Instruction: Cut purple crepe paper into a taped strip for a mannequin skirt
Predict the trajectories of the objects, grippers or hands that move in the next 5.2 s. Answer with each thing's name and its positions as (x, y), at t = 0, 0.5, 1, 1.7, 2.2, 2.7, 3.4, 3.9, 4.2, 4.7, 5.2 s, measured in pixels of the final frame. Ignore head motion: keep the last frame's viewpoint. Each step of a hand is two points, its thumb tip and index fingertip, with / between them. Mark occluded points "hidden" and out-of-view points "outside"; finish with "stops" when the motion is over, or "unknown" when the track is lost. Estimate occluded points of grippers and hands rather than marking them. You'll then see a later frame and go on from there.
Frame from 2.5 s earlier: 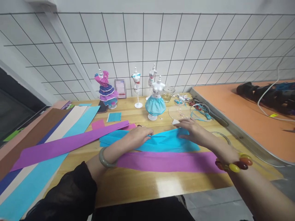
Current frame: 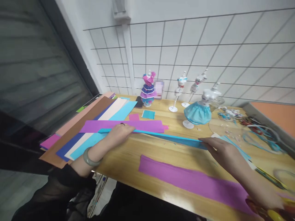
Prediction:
turquoise crepe paper strip: (154, 135) (121, 124) (125, 123) stops
purple crepe paper strip: (203, 184) (203, 184) (203, 188) (204, 187) (179, 162) (173, 153) (171, 152) (172, 151) (172, 150) (173, 150) (169, 150)
left hand: (128, 131)/(133, 131) (105, 127)/(113, 122) (158, 168)/(155, 162) (157, 160)/(162, 150) (144, 142)/(148, 132) (140, 137)/(143, 130) (160, 169)/(164, 148) unknown
right hand: (204, 146)/(197, 141) (166, 133)/(161, 132) (207, 175)/(212, 180) (184, 171)/(179, 165) (201, 163)/(204, 166) (217, 159)/(210, 154) (198, 173)/(194, 153) unknown

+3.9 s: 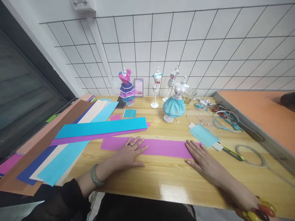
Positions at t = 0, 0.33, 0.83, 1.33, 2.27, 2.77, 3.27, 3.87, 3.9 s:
turquoise crepe paper strip: (103, 127) (103, 127) (103, 127) (103, 127) (105, 127) (108, 129) (114, 131) stops

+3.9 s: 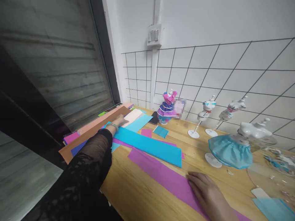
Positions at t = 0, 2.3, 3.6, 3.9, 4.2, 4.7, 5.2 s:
pale peach crepe paper strip: (128, 120) (186, 181) (178, 171) (176, 171) stops
left hand: (129, 122)/(125, 118) (164, 155)/(168, 156) outside/(198, 209) (203, 211)/(196, 208) (204, 211)/(195, 207) (204, 208)/(193, 205) (203, 207)/(193, 204)
right hand: (191, 182)/(186, 177) outside outside outside outside outside outside

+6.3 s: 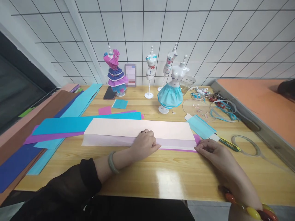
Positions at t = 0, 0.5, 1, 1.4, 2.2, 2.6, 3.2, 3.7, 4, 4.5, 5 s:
left hand: (160, 146)/(153, 148) (160, 147)/(154, 148) (160, 147)/(154, 148) (160, 147)/(154, 148) (154, 149)/(150, 149) (125, 146)/(124, 151) (114, 145)/(112, 147) (113, 144)/(108, 147) (113, 145)/(108, 147) (113, 145)/(106, 146) (113, 145)/(104, 147)
right hand: (197, 149)/(198, 151) (199, 149)/(197, 144) (165, 166)/(163, 150) (182, 166)/(184, 149) (157, 169)/(158, 149) (156, 167)/(157, 149) (153, 162)/(156, 148) stops

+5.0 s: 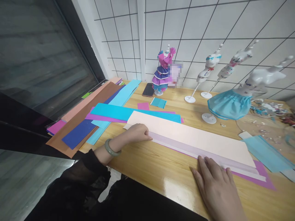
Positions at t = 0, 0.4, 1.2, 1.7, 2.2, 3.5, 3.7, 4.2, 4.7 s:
pale peach crepe paper strip: (183, 136) (182, 135) (180, 136) (179, 136) (178, 136) (178, 136) (180, 136) (179, 139) (175, 137)
left hand: (152, 139)/(143, 139) (152, 139)/(143, 138) (151, 140)/(144, 139) (151, 140)/(144, 139) (151, 139)/(145, 139) (152, 138)/(145, 138) (152, 139)/(146, 138) (136, 137)/(135, 137) (129, 133)/(128, 133)
right hand: (195, 172)/(200, 158) (195, 171)/(195, 157) (188, 167)/(189, 155) (149, 162)/(155, 146) (162, 167)/(170, 151) (209, 175)/(219, 160) (164, 164)/(171, 147) (149, 166)/(157, 147) (150, 168)/(156, 147)

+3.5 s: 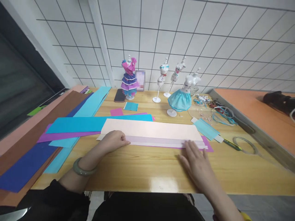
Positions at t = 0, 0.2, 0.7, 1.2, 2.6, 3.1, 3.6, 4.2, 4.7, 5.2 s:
left hand: (129, 142)/(123, 144) (129, 142)/(123, 144) (112, 146)/(112, 146) (104, 144)/(103, 144) (103, 139)/(98, 139) (127, 168)/(126, 145) (106, 150)/(105, 138) (102, 142)/(107, 136) (102, 141)/(106, 135) (103, 142)/(104, 135)
right hand: (178, 157)/(182, 144) (144, 163)/(148, 145) (130, 170)/(135, 149) (131, 173)/(134, 150) (134, 173)/(135, 151) (135, 170)/(135, 152) (134, 170)/(136, 151) (136, 171)/(136, 151) (133, 169)/(135, 151) (130, 165)/(131, 147)

